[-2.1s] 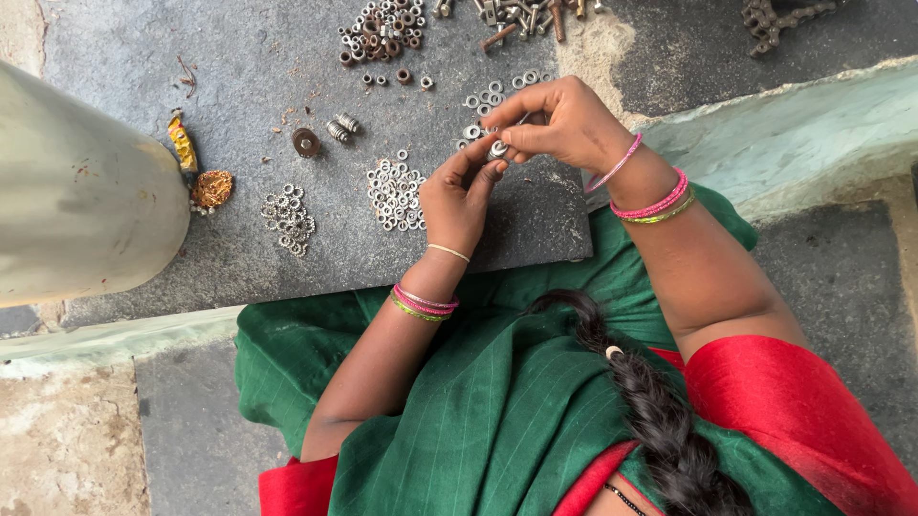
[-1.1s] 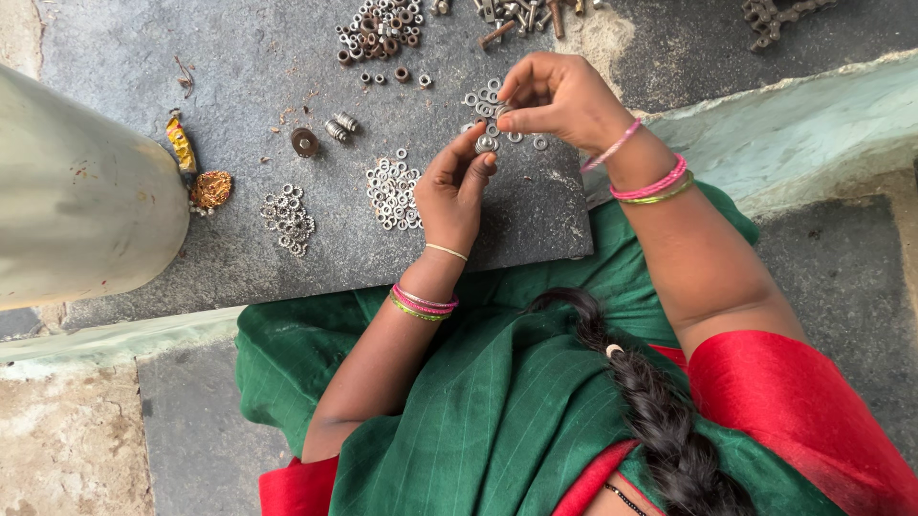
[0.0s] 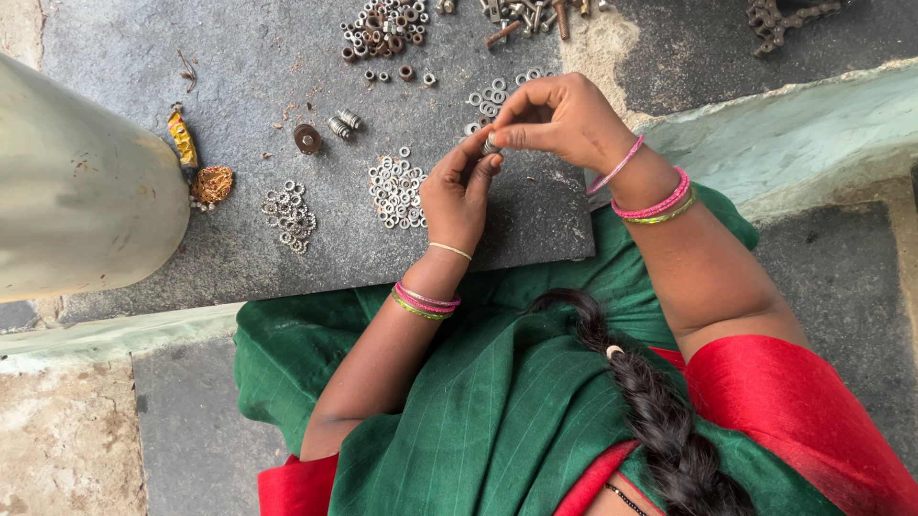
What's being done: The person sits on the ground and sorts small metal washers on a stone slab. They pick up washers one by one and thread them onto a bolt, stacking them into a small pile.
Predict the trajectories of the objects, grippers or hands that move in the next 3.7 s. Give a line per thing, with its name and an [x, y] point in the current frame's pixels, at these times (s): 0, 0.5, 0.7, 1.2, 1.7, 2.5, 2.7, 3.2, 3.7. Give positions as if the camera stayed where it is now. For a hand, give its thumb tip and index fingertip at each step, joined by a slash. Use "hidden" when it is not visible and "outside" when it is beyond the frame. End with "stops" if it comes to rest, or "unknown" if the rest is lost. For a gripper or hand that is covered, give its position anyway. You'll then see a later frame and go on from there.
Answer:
metal bolt stacked with washers: [491, 146] [477, 139] [483, 146] [473, 143] [474, 156] stops
left hand: [499, 158]/[488, 128] [485, 151]/[474, 122] [490, 156]/[481, 126] [483, 154]/[476, 125] [475, 152]/[469, 132] [479, 166]/[472, 138] [476, 162]/[466, 138] stops
right hand: [500, 140]/[501, 129] [469, 95]/[465, 87] [431, 41]/[404, 24] [402, 49]/[403, 38] [476, 158]/[470, 141] [487, 166]/[487, 124] [489, 153]/[475, 141] [477, 150]/[488, 131] [488, 140]/[480, 122]

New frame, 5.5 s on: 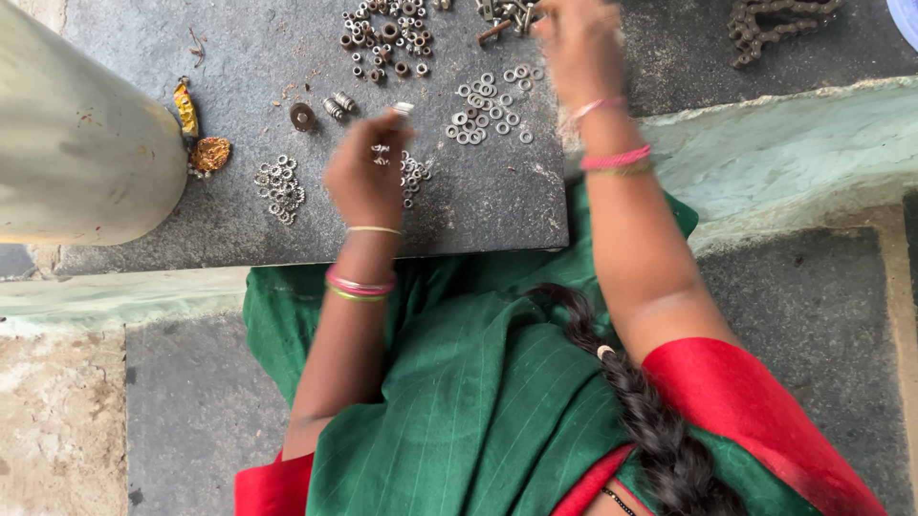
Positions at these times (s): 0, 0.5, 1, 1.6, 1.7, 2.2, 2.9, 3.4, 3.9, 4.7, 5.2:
metal bolt stacked with washers: [402, 110] [333, 115] stops
metal bolt stacked with washers: hidden hidden [471, 124] [447, 143] [443, 143] [423, 135] [442, 139] [461, 146] [468, 145] [469, 142] [460, 154]
left hand: [411, 133]/[398, 123] [343, 123]/[326, 110] [460, 135]/[468, 122] [450, 152]/[450, 145] [447, 151]/[446, 143] [429, 145]/[427, 137] [446, 147]/[444, 142] [465, 151]/[457, 147] [463, 152]/[458, 141] stops
right hand: [520, 46]/[523, 38] [586, 16]/[596, 9] [478, 144]/[497, 129] [525, 140]/[523, 124] [508, 132]/[510, 116] [449, 146]/[443, 120] [486, 143]/[474, 110] [487, 134]/[483, 116] [481, 151]/[473, 134] [477, 129]/[475, 110] [460, 146]/[470, 131]

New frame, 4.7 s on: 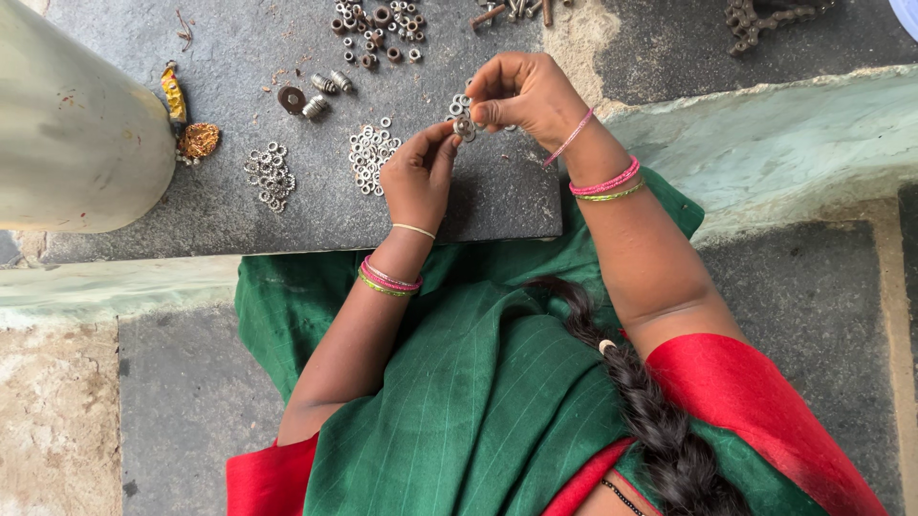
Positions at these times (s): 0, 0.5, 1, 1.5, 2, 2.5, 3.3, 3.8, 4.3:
metal bolt stacked with washers: [463, 129] [454, 141] [441, 124] [445, 126] [454, 130] [454, 128] [448, 127] [441, 122] [438, 125]
left hand: [457, 138]/[451, 126] [455, 138]/[450, 122] [446, 132]/[434, 110] [451, 133]/[438, 110] [455, 138]/[445, 113] [456, 135]/[443, 113] [452, 138]/[440, 109] [447, 134]/[434, 106] [447, 136]/[432, 108]
right hand: [472, 115]/[470, 95] [454, 133]/[464, 118] [462, 143]/[454, 104] [466, 135]/[471, 116] [463, 125]/[460, 116] [454, 120]/[451, 108] [462, 126]/[469, 115] [505, 128]/[501, 69] [490, 119]/[496, 97]

